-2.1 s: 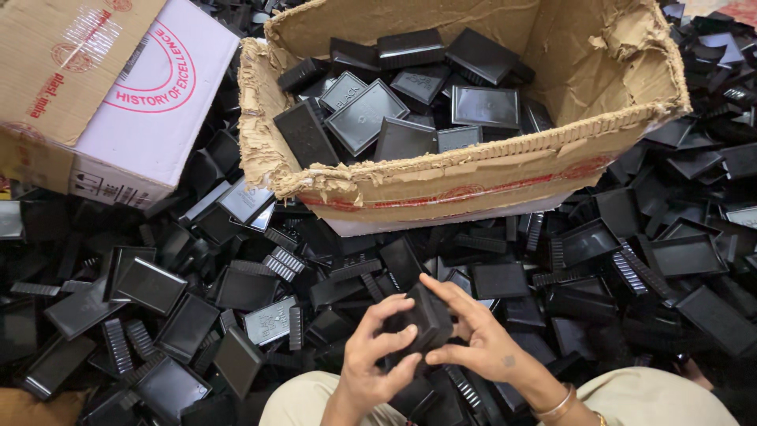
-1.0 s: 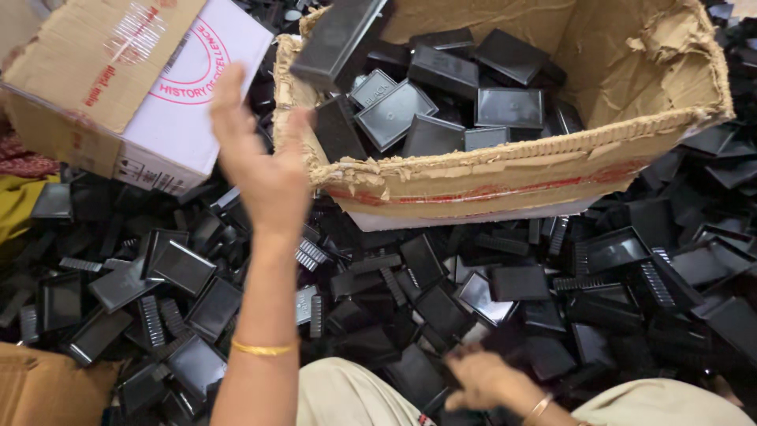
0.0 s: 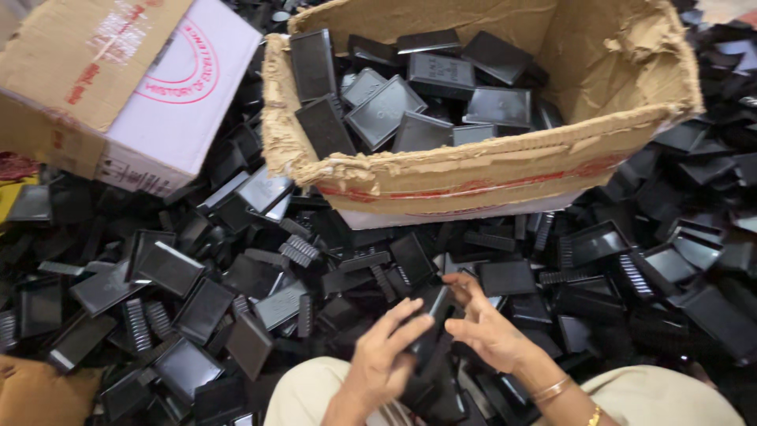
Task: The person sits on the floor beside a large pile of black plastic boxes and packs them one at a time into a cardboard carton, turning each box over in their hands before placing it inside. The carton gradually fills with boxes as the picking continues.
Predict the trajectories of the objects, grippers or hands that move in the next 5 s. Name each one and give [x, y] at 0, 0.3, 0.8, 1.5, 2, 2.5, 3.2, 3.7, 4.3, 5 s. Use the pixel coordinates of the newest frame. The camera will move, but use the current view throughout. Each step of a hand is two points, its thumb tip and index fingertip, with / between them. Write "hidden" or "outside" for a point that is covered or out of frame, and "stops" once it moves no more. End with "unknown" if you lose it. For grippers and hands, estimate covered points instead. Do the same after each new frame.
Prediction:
black plastic box: [428, 322] [420, 321] [434, 308] [357, 57] [385, 54] stops
black plastic box: hidden hidden hidden hidden [390, 306] [441, 285] [426, 289] [430, 306] [428, 247] [333, 96]
left hand: [405, 347]/[421, 312] [427, 353]/[415, 325] [426, 337]/[410, 306] [304, 146]/[280, 115] [252, 256]/[236, 236] [286, 235]/[286, 225] [320, 271]/[308, 230] [426, 357]/[425, 302] [393, 282]/[396, 248] [261, 223]/[237, 196]
right hand: [452, 327]/[447, 281] [449, 322]/[444, 272] [466, 300]/[453, 264] [382, 377]/[373, 322] [403, 337]/[403, 320] [446, 306]/[461, 255] [440, 301]/[437, 254] [448, 342]/[442, 262] [456, 299]/[459, 268] [475, 376]/[462, 328]

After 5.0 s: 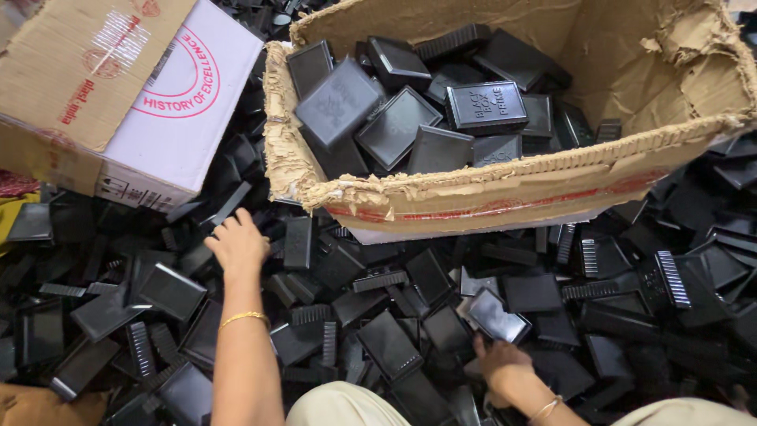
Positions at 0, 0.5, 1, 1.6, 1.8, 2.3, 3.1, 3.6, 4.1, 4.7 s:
black plastic box: [338, 103] [347, 153] stops
black plastic box: hidden [419, 356] [441, 343] [428, 309] [354, 92] [412, 63] stops
black plastic box: hidden hidden hidden hidden hidden [436, 365] [417, 364] [420, 346] [439, 335] [416, 148]
left hand: [267, 235]/[242, 208] [409, 350]/[411, 303] [447, 381]/[438, 326] [406, 330]/[397, 300] [304, 166]/[273, 120] [263, 237]/[240, 226] [400, 409]/[410, 352] [433, 398]/[414, 337] [426, 378]/[430, 331] [343, 148]/[276, 89]
right hand: [494, 392]/[477, 340] [456, 380]/[430, 308] [454, 379]/[446, 288] [449, 324]/[452, 292] [427, 348]/[435, 305] [433, 384]/[427, 344] [421, 416]/[414, 320] [422, 416]/[426, 310] [452, 371]/[468, 275] [465, 338]/[476, 279]

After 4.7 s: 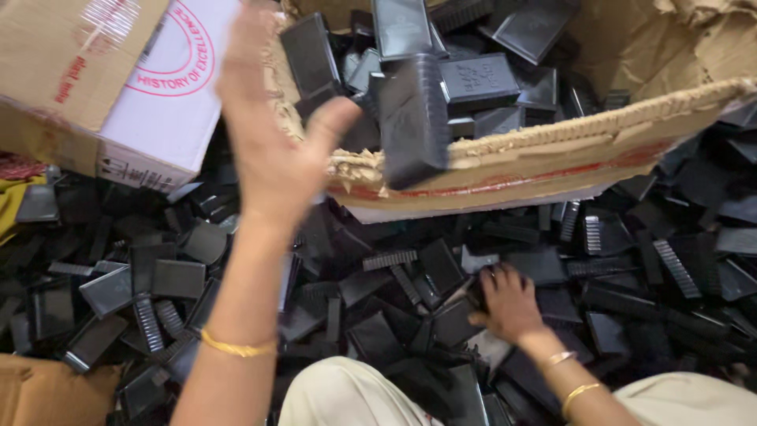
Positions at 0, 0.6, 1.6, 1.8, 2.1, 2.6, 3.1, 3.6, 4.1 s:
black plastic box: hidden [282, 244] [415, 296] [444, 304] [453, 301] [456, 296] [342, 79] [327, 90] [327, 90]
black plastic box half: hidden [468, 276] [458, 277] [466, 285] [467, 301] [456, 292] hidden hidden hidden
left hand: [337, 121]/[265, 57] [288, 262]/[258, 254] [417, 338]/[394, 302] [456, 350]/[435, 302] [457, 349]/[450, 297] [436, 323]/[420, 293] [262, 184]/[244, 173] [320, 260]/[317, 252] [273, 287]/[259, 280]
right hand: [466, 316]/[478, 258] [468, 271]/[472, 247] [453, 328]/[455, 267] [460, 338]/[453, 272] [460, 349]/[473, 253] [481, 280]/[474, 262] [441, 344]/[443, 299] [438, 341]/[445, 299] [431, 362]/[429, 355]

